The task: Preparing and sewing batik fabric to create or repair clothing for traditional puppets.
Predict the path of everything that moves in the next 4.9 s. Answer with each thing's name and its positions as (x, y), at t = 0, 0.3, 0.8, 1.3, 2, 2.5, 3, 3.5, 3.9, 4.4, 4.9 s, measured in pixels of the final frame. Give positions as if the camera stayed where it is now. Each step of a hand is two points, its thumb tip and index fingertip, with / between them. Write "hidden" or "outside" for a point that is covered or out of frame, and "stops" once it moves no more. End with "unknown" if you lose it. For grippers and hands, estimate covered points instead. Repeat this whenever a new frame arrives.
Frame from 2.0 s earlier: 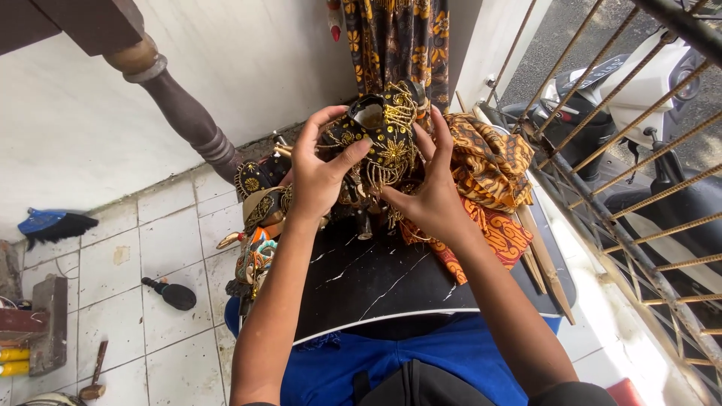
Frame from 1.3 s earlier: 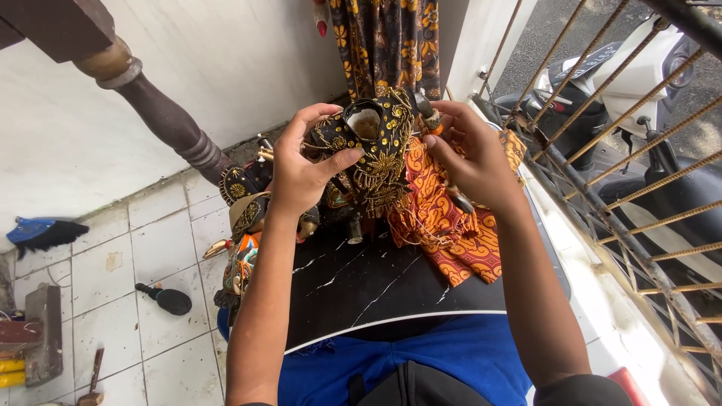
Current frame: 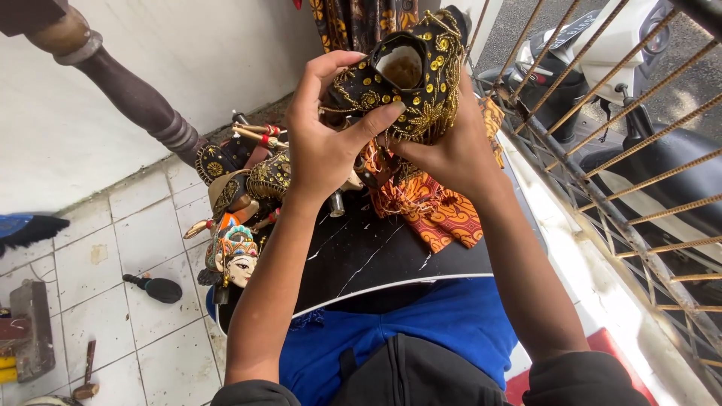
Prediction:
headless puppet with black gold-beaded top and brown batik skirt: (412, 96) (430, 67) (516, 38) (495, 46) (501, 52) (452, 72) (432, 102) (408, 122) (383, 134) (380, 137) (356, 163)
orange and red batik cloth: (429, 201) (429, 201) (429, 201) (428, 174) (361, 138) (208, 159) (318, 183) (308, 178) (302, 173) (307, 172) (287, 174)
left hand: (394, 107)/(359, 60) (410, 101)/(371, 28) (401, 185)/(396, 167) (385, 199)/(386, 189) (266, 78)/(251, 73) (72, 8)/(97, 8) (274, 62)/(272, 74) (258, 69)/(257, 81) (260, 83)/(258, 91) (271, 89)/(268, 97) (246, 88)/(244, 94)
right hand: (386, 135)/(409, 69) (412, 116)/(425, 80) (476, 81)/(505, 34) (466, 88)/(483, 58) (465, 92)/(484, 64) (419, 105)/(445, 74) (418, 138)/(426, 96) (408, 155)/(425, 134) (381, 169)/(406, 146) (377, 179)/(413, 124) (362, 230)/(344, 191)

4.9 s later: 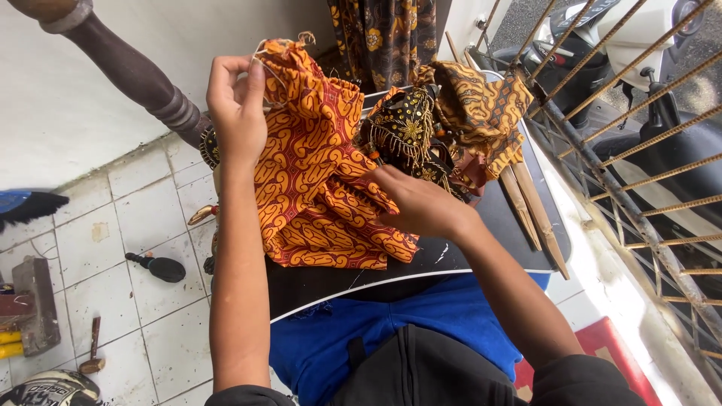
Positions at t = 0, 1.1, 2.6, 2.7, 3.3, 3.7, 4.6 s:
orange and red batik cloth: (318, 175) (310, 196) (318, 205) (319, 201) (317, 196) (317, 190) (327, 196)
left hand: (259, 65)/(256, 72) (262, 90)/(264, 88) (313, 131)/(311, 136) (322, 139)/(316, 147) (298, 104)/(295, 111) (259, 83)/(257, 83) (345, 132)/(335, 122)
right hand: (379, 224)/(361, 182) (317, 123)/(311, 96) (338, 95)/(348, 81) (340, 90)/(354, 72) (347, 96)/(353, 88) (344, 130)/(349, 125) (348, 95)/(347, 68)

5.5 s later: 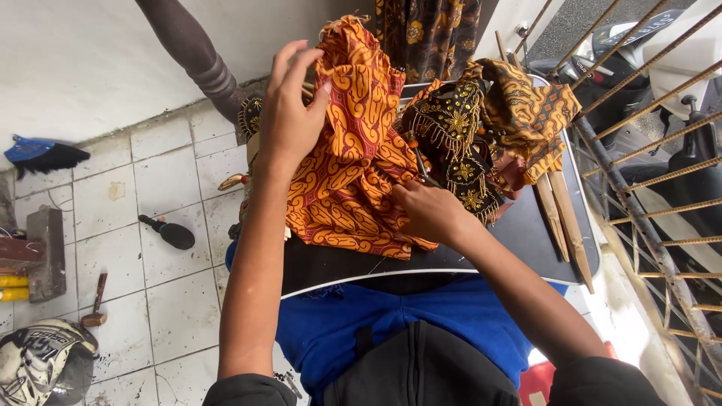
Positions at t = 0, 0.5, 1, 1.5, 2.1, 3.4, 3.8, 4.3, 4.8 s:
orange and red batik cloth: (352, 164) (348, 164) (353, 155) (352, 147) (360, 138) (376, 128) (369, 131) (364, 131) (364, 99)
left hand: (325, 84)/(319, 53) (316, 89)/(310, 57) (320, 97)/(311, 63) (374, 171)/(365, 165) (316, 136)/(309, 131) (363, 80)/(367, 79) (356, 88)/(323, 65) (323, 82)/(328, 74) (347, 68)/(331, 54)
right hand: (398, 236)/(395, 196) (399, 216)/(398, 221) (370, 176)/(373, 188) (367, 130)/(364, 129) (391, 172)/(386, 168) (441, 116)/(431, 108) (417, 155)/(399, 139) (386, 126)/(356, 94) (386, 102)/(356, 79)

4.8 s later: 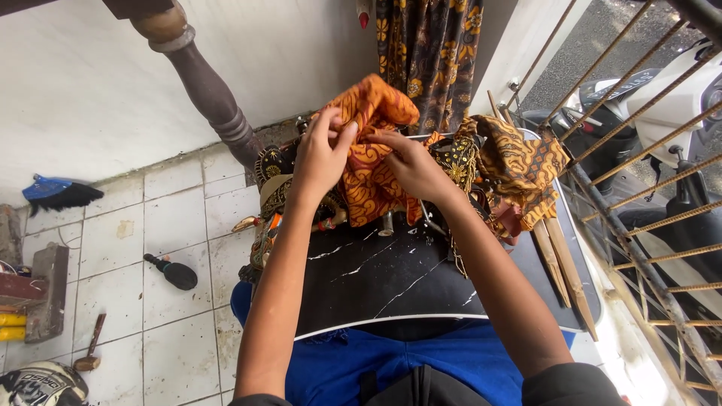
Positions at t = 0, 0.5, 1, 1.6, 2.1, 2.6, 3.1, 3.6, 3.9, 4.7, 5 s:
orange and red batik cloth: (370, 152) (364, 166) (372, 183) (375, 198) (375, 196) (376, 195) (374, 188) (377, 212) (380, 208) (369, 201) (381, 201)
left hand: (356, 126)/(342, 114) (368, 197)/(369, 186) (358, 202)/(366, 194) (348, 231)/(353, 211) (354, 195)/(360, 211) (353, 219)/(350, 201) (331, 178)/(333, 159) (343, 191)/(340, 165) (358, 243)/(334, 220) (312, 179)/(315, 165) (386, 234)/(352, 178)
right hand: (390, 156)/(364, 136) (392, 184)/(365, 172) (401, 200)/(391, 204) (407, 210)/(405, 208) (412, 224)/(405, 219) (418, 198)/(410, 200) (409, 195)/(409, 201) (410, 199)/(404, 193) (420, 171)/(411, 181) (426, 174)/(423, 151) (416, 177)/(410, 175)

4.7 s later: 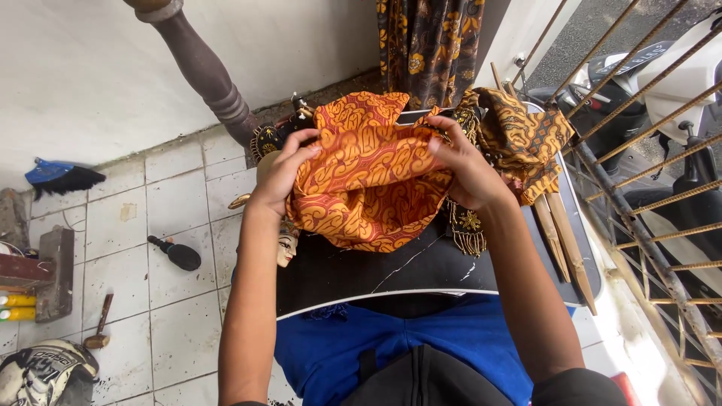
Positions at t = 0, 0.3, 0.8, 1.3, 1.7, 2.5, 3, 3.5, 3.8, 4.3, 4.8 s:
orange and red batik cloth: (367, 171) (378, 170) (374, 168) (367, 167) (355, 162) (367, 154) (365, 160) (356, 159) (361, 164) (370, 167) (359, 170)
left hand: (307, 149)/(311, 135) (383, 202)/(348, 147) (333, 148)/(342, 144) (323, 145)/(327, 134) (306, 156)/(322, 150) (301, 146)/(302, 129) (310, 158)/(320, 150) (291, 164)/(312, 118) (311, 137)/(316, 131) (333, 170)/(338, 160) (304, 146)/(309, 131)
right hand: (425, 140)/(422, 118) (414, 144)/(408, 143) (402, 170)/(417, 125) (419, 145)/(406, 130) (403, 178)/(399, 189) (422, 134)/(409, 121) (414, 137)/(403, 146) (380, 185)/(390, 144) (401, 162)/(387, 138) (396, 181)/(371, 172) (392, 173)/(399, 131)

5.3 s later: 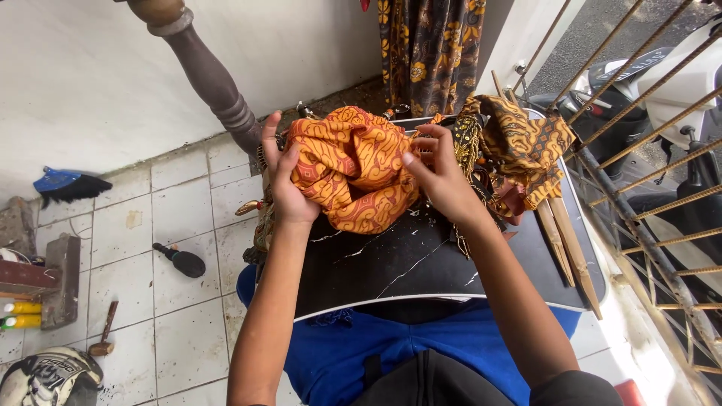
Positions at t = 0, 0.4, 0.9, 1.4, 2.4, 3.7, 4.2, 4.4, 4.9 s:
orange and red batik cloth: (354, 169) (346, 160) (362, 176) (376, 177) (382, 161) (382, 141) (373, 150) (374, 157) (383, 135)
left hand: (293, 148)/(276, 115) (258, 140)/(263, 126) (323, 135)/(322, 119) (348, 184)/(321, 142) (346, 137)/(356, 129) (345, 143)/(352, 115) (338, 113)/(343, 111) (344, 118)/(357, 110) (347, 122)/(328, 105)
right hand: (403, 157)/(419, 130) (415, 177)/(415, 134) (369, 202)/(393, 127) (423, 138)/(414, 122) (420, 139)/(409, 124) (427, 111)/(416, 104) (382, 146)/(396, 99) (401, 111)/(389, 118) (398, 121)/(403, 104)

